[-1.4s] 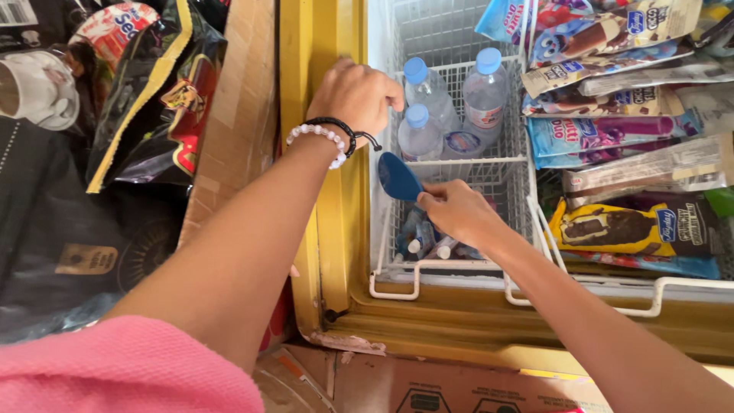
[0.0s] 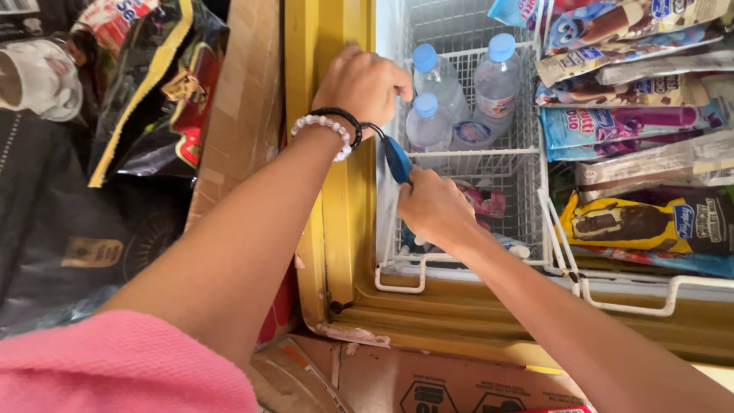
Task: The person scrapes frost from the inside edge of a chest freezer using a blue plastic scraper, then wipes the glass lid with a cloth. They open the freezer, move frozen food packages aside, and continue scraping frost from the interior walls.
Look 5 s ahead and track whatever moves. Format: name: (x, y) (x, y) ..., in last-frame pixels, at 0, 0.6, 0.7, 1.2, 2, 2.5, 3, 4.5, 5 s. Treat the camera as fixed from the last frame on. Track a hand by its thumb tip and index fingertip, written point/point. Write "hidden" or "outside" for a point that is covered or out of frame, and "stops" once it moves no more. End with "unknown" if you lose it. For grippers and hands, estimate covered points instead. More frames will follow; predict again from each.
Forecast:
right hand: (406, 186)/(408, 185) (398, 191)/(405, 191) (400, 191)/(406, 197) (394, 173)/(401, 176) (396, 177)/(401, 185) (399, 175)/(402, 176) (407, 188)/(407, 182) (402, 188)/(403, 192) (404, 195)/(406, 196)

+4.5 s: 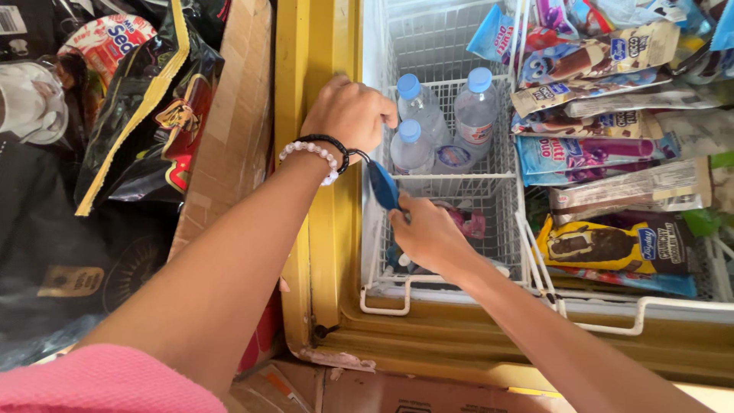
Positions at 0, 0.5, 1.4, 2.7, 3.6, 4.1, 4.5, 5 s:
blue plastic scraper: (384, 188) (385, 194) (385, 194) (383, 193) (383, 162) (382, 180) (386, 180) (387, 171)
left hand: (372, 114)/(389, 124) (377, 117)/(391, 124) (375, 114)/(391, 122) (372, 112)/(388, 122) (377, 115)/(388, 126) (376, 114)/(388, 124) (375, 109)/(406, 93) (375, 110)/(404, 100)
right hand: (393, 213)/(394, 216) (395, 219)/(396, 220) (391, 218)/(395, 206) (388, 223)/(395, 206) (381, 179)/(384, 178) (384, 201)/(391, 197) (391, 199)/(396, 195) (395, 193)/(400, 181)

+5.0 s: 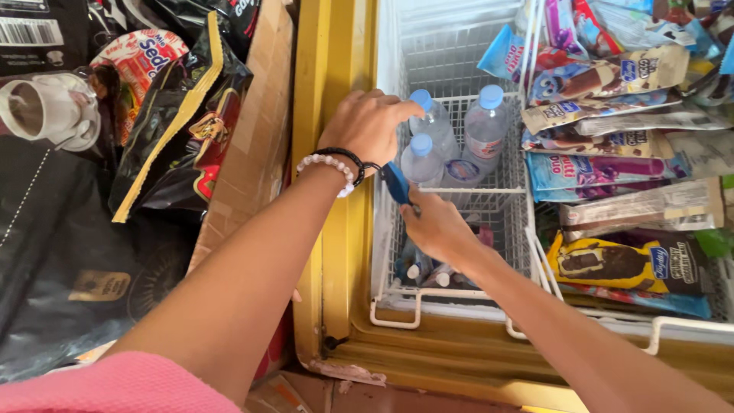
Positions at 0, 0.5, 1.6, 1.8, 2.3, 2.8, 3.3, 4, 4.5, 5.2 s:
blue plastic scraper: (397, 185) (393, 181) (394, 201) (395, 185) (400, 141) (397, 131) (387, 197) (383, 202) (382, 179) (387, 187)
left hand: (388, 125)/(417, 116) (386, 125)/(414, 122) (386, 124)/(411, 124) (384, 124)/(410, 124) stops
right hand: (404, 206)/(408, 194) (398, 199)/(401, 195) (404, 221)/(406, 224) (402, 206)/(403, 209) (403, 160)/(400, 154) (388, 141)/(389, 137) (393, 217)/(395, 221) (392, 229)/(392, 241) (383, 207)/(383, 219) (393, 207)/(394, 211)

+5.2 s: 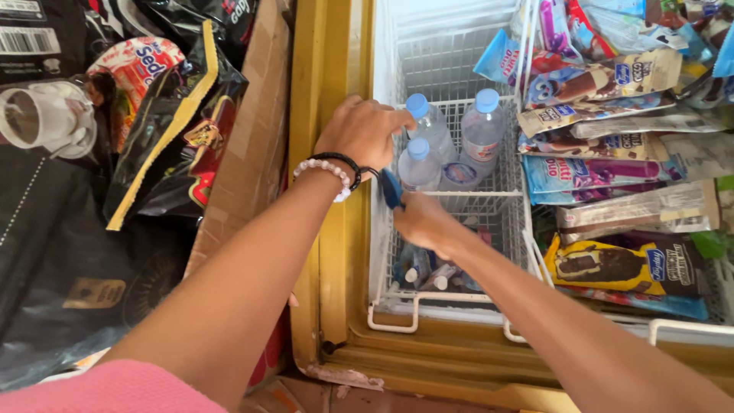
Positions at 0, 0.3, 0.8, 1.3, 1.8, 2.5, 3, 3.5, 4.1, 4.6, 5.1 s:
blue plastic scraper: (391, 190) (394, 218) (392, 206) (396, 187) (395, 174) (393, 187) (393, 188) (392, 161) (393, 171) (390, 176) (394, 140)
left hand: (381, 131)/(409, 129) (386, 134)/(409, 133) (385, 128)/(409, 130) (388, 136)/(403, 141) (387, 137)/(399, 145) (383, 131)/(399, 140) (385, 132)/(398, 141) (384, 128)/(398, 137) (379, 126)/(404, 125) stops
right hand: (398, 211)/(399, 214) (407, 244)/(407, 235) (406, 234)/(406, 221) (401, 206)/(403, 199) (402, 193)/(403, 185) (405, 211)/(408, 206) (404, 211)/(405, 199) (395, 180)/(398, 174) (401, 190)/(404, 184) (397, 195)/(402, 194) (397, 164)/(412, 154)

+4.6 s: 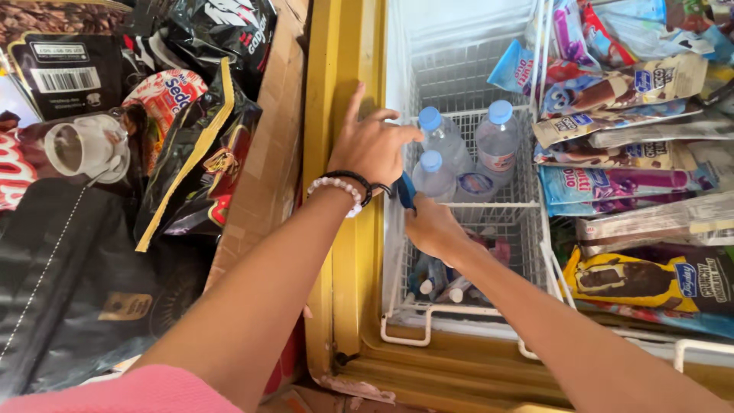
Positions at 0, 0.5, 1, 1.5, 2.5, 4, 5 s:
blue plastic scraper: (406, 192) (410, 157) (419, 154) (416, 173) (419, 205) (412, 219) (410, 206)
left hand: (394, 142)/(420, 142) (398, 143)/(419, 144) (402, 138)/(421, 143) (403, 138)/(421, 144) (400, 137)/(419, 148) (405, 141)/(418, 158) (404, 145)/(417, 159)
right hand: (413, 210)/(417, 209) (412, 180)/(427, 170) (423, 169)/(429, 170) (425, 191)/(428, 195) (430, 226)/(434, 227) (415, 236)/(430, 248) (416, 223)/(428, 232)

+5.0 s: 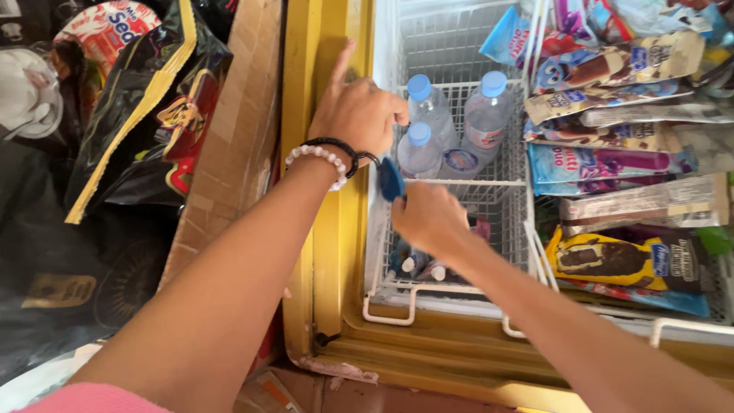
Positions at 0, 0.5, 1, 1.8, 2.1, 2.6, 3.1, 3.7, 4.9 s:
blue plastic scraper: (391, 181) (395, 161) (418, 205) (399, 206) (409, 195) (400, 200) (401, 210) (409, 186) (395, 164)
right hand: (397, 200)/(410, 210) (400, 173)/(418, 190) (444, 243)/(442, 219) (427, 216)/(431, 215) (438, 215)/(423, 210) (430, 214)/(425, 229) (428, 214)/(421, 227) (437, 201)/(428, 217) (416, 182)/(409, 187)

